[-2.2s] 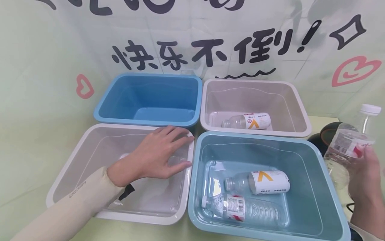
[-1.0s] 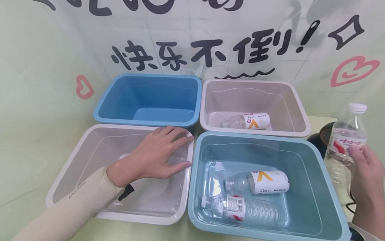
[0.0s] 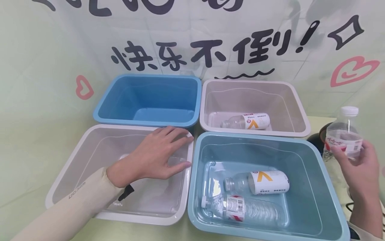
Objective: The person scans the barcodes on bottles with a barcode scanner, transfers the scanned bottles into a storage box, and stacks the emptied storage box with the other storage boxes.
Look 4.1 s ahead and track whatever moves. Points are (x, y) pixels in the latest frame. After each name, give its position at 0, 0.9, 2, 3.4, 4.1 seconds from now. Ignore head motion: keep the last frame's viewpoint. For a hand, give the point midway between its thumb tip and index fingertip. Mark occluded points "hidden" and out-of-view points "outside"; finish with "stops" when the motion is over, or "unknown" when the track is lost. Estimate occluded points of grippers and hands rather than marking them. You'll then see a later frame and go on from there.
clear water bottle with red and white label: (343, 146) (339, 149) (339, 137) (308, 62) (233, 60)
right hand: (335, 143) (333, 143) (335, 128) (300, 58) (226, 65)

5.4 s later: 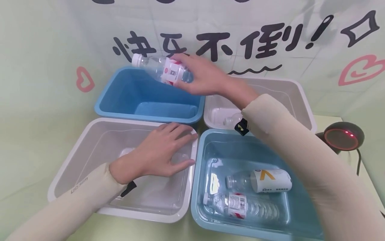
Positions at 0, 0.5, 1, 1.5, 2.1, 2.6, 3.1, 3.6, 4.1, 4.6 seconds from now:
clear water bottle with red and white label: (173, 72) (161, 78) (166, 110) stops
right hand: (168, 72) (156, 78) (173, 84) (202, 106) (217, 137) (222, 160) (228, 173) (233, 180) (239, 184) (235, 181)

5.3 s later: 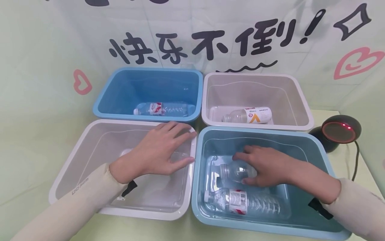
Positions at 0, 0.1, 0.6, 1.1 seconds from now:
clear bottle with white and orange V label: (251, 172) (252, 169) (260, 154) (287, 146)
right hand: (232, 172) (232, 170) (242, 159) (270, 147)

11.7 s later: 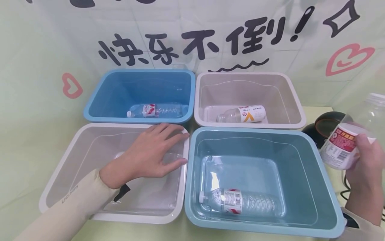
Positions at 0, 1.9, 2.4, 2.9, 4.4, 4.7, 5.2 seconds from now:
clear bottle with white and orange V label: (353, 135) hidden hidden (350, 135) (343, 133) (342, 133) (337, 124)

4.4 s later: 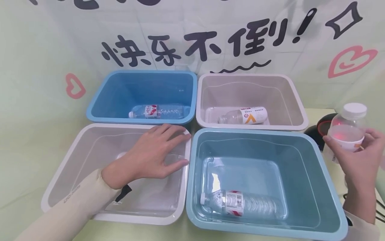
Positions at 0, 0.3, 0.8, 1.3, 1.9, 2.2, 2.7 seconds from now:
clear bottle with white and orange V label: (345, 135) (344, 135) (340, 125) (323, 102) (288, 81) (271, 85) (252, 85)
right hand: (335, 134) (337, 133) (335, 120) (312, 97) (280, 82) (265, 86) (246, 85)

